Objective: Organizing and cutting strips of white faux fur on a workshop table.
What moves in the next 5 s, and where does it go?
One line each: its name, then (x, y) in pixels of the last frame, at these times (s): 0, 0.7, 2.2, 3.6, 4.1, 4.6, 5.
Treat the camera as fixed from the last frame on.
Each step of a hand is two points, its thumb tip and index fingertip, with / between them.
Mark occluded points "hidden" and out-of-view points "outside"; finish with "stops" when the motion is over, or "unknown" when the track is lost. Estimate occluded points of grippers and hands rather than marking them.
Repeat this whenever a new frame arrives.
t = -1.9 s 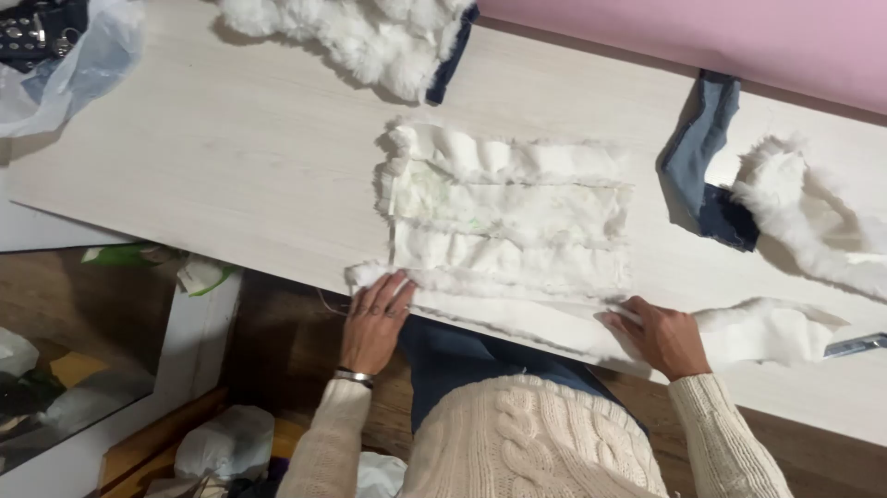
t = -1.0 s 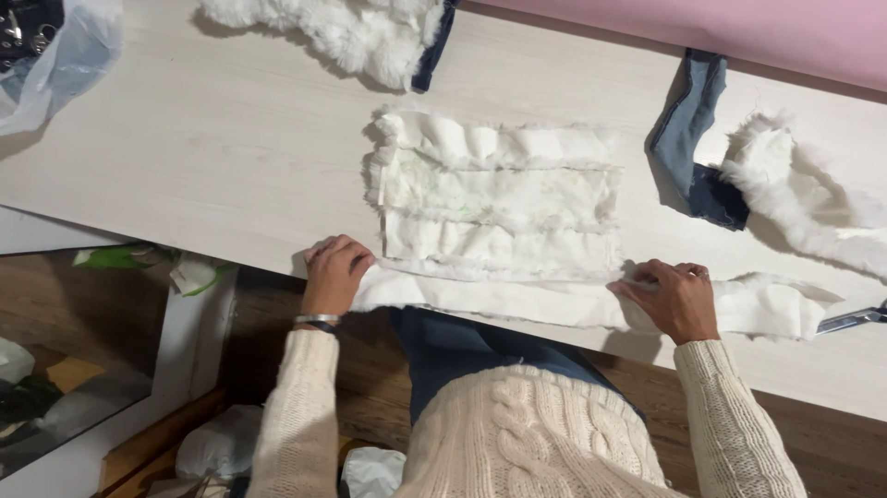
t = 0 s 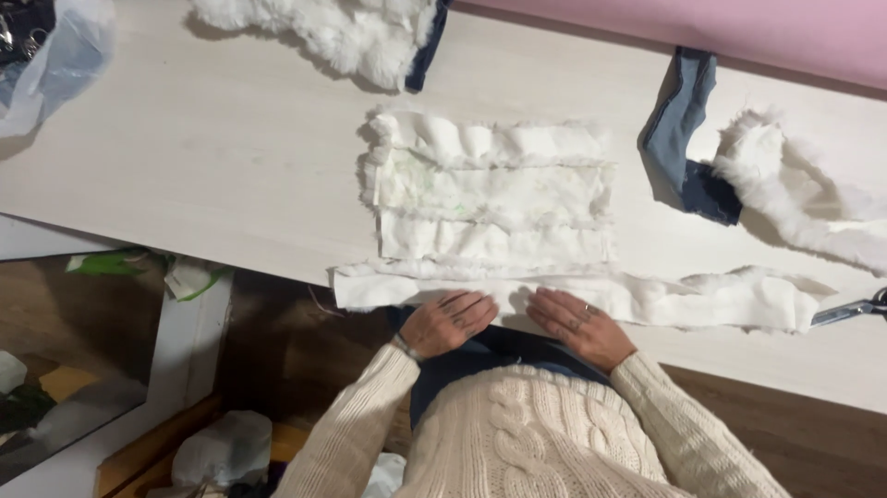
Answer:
long white faux fur strip: (571, 293) (571, 284) (574, 286) (583, 272) (587, 87) (571, 102) (572, 135)
left hand: (488, 317)/(498, 308) (412, 304)/(425, 274) (395, 275)/(370, 246) (346, 290)/(337, 272) (352, 114)/(349, 71) (404, 172)/(408, 127) (407, 176)/(409, 129)
right hand: (547, 324)/(530, 314) (589, 322)/(575, 282) (601, 320)/(590, 282) (663, 279)/(668, 259) (631, 80)/(634, 27) (537, 169)/(535, 128) (643, 164)/(663, 133)

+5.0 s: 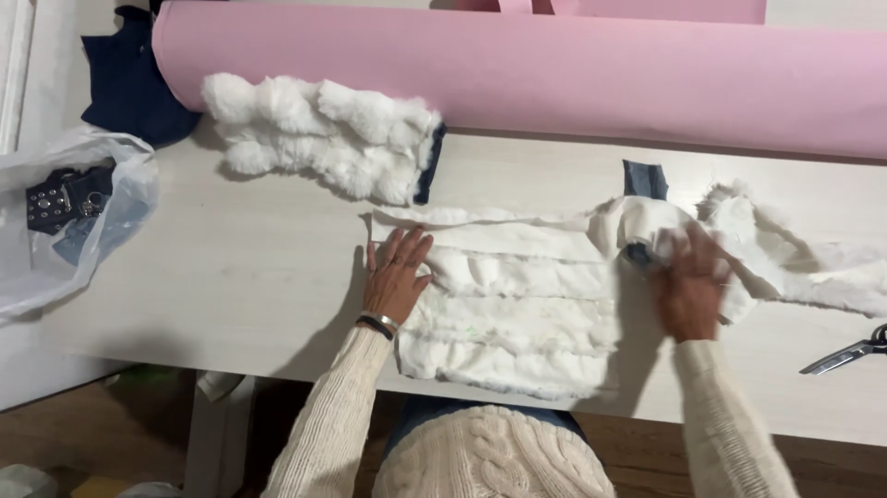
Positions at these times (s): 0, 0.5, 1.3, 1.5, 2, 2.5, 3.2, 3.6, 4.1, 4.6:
long white faux fur strip: (582, 238) (591, 235) (601, 230) stops
sewn white faux fur panel: (503, 321) (503, 321) (487, 324) (471, 322) (486, 316) (486, 307) (480, 310) (482, 312) stops
curved white faux fur scrap: (783, 256) (868, 239) (848, 250) stops
left hand: (431, 278)/(429, 237) (420, 282)/(418, 240) (417, 304)/(424, 275) (423, 306)/(428, 274) (416, 278)/(418, 256) (403, 275)/(406, 259) (427, 291)/(424, 251) (429, 296)/(425, 256) (429, 292)/(425, 251) (358, 297)/(335, 267)
right hand: (651, 260)/(666, 231) (820, 242)/(865, 217) (565, 285)/(565, 245) (464, 280)/(449, 250) (435, 260)/(417, 231) (470, 300)/(460, 268) (523, 308)/(530, 270) (525, 307)/(530, 269) (526, 307)/(532, 269) (613, 323)/(651, 296)

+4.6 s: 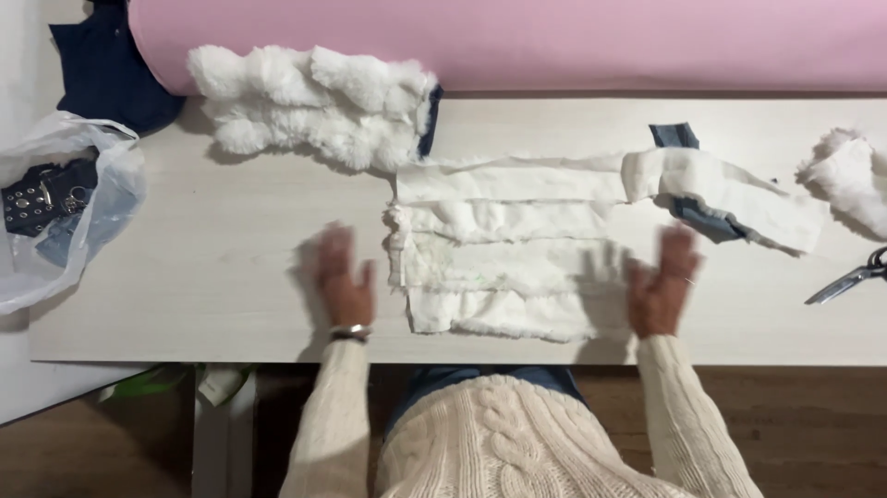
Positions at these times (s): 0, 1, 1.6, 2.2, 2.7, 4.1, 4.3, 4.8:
long white faux fur strip: (604, 180) (604, 180) (604, 180) (604, 180) (610, 175) (621, 177) stops
left hand: (374, 262)/(351, 231) (291, 310)/(266, 293) (293, 311)/(267, 294) (309, 292)/(286, 273) (457, 218)/(457, 184) (455, 209)/(458, 177) stops
right hand: (628, 259)/(663, 227) (682, 325)/(711, 301) (682, 325)/(712, 301) (684, 296)/(709, 271) (638, 218)/(644, 184) (634, 209)/(648, 178) stops

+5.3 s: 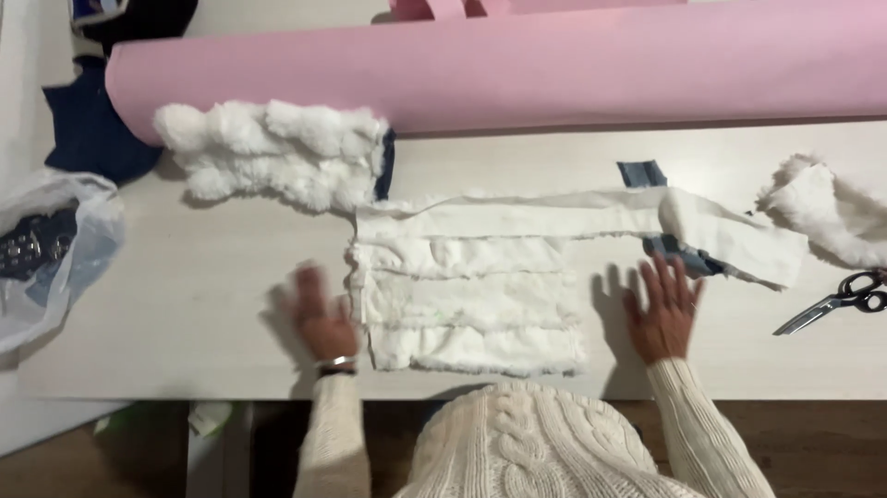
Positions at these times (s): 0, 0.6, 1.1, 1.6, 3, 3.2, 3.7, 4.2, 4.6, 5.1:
black-handled scissors: (832, 303) (832, 303) (832, 303) (832, 303) (832, 303) (832, 303) (832, 303) (832, 303) (804, 336) (784, 364)
left hand: (322, 287)/(308, 269) (288, 338)/(255, 324) (283, 341)/(251, 326) (294, 334)/(253, 324) (299, 334)/(259, 326) (300, 336)/(260, 328) (291, 337)/(249, 329) (294, 338)/(252, 329) (290, 338)/(247, 327) (297, 336)/(253, 323)
right hand: (626, 293)/(644, 266) (686, 324)/(709, 303) (672, 318)/(706, 293) (676, 317)/(697, 299) (744, 315)/(759, 296) outside (837, 313)/(839, 293) (858, 301)/(844, 282) (845, 304)/(839, 291) (780, 351)/(820, 363)

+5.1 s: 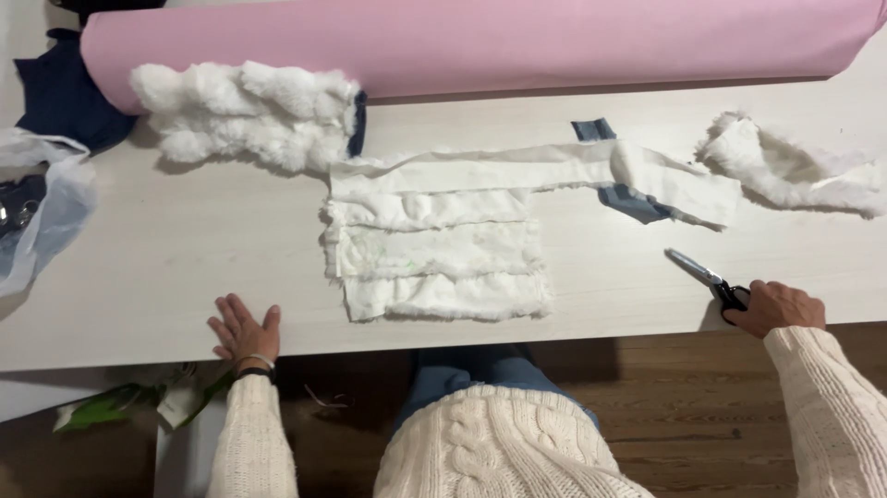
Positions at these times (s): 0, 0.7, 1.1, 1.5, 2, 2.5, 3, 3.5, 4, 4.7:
sewn white faux fur panel: (438, 252) (438, 252) (438, 252) (438, 252) (438, 252) (451, 246) (454, 246) (437, 257) (435, 253) (409, 236)
black-handled scissors: (718, 285) (676, 311) (675, 304) (669, 293) (620, 301) (556, 235) (522, 223) (516, 219) (474, 205) (612, 227)
left hand: (275, 307)/(231, 295) (303, 357)/(272, 334) (353, 391)/(339, 373) (390, 349)/(378, 328) (431, 355)/(425, 342) (383, 287)/(350, 289) (378, 295)/(364, 298) (403, 298)/(402, 262) (357, 236)/(321, 225) (412, 221)/(405, 216)
right hand: (728, 309)/(763, 317) (685, 320)/(713, 337) (676, 332)/(687, 339) (672, 330)/(676, 329) (643, 329)/(636, 322) (553, 277)/(545, 265) (494, 253)/(525, 227) (480, 243)/(518, 220) (457, 244)/(481, 215) (573, 222)/(581, 210)

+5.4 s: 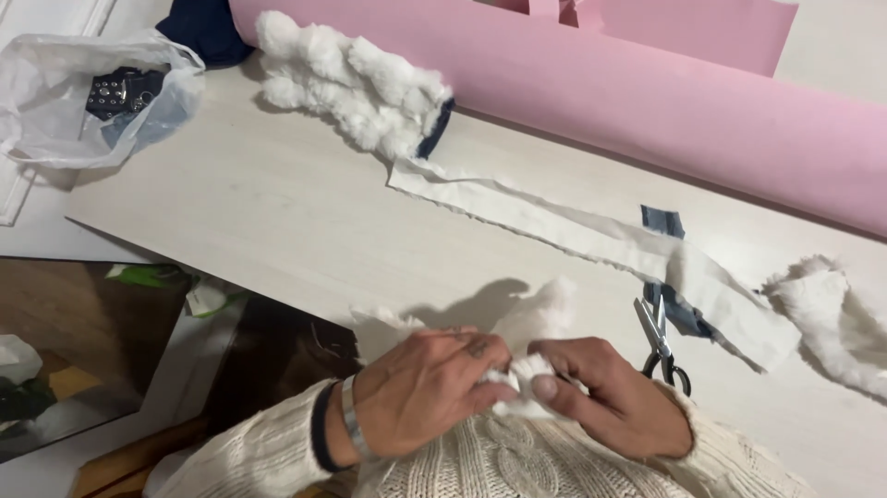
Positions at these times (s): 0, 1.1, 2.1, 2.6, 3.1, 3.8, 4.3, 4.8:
sewn white faux fur panel: (513, 367) (499, 302) (457, 279) (462, 264) (468, 269) stops
left hand: (500, 381)/(491, 367) (383, 256)/(383, 254) (433, 266)/(445, 236) (427, 252)/(441, 219) (424, 256)/(438, 223) (512, 320)/(523, 286) (511, 320)/(520, 292) (557, 308)/(563, 280)
right hand: (538, 381)/(537, 398) (582, 310)/(579, 304) (488, 284)/(506, 249) (485, 271)/(507, 237) (517, 287)/(542, 251) (658, 373)/(678, 365) (665, 371)/(676, 379) (642, 382)/(642, 370)

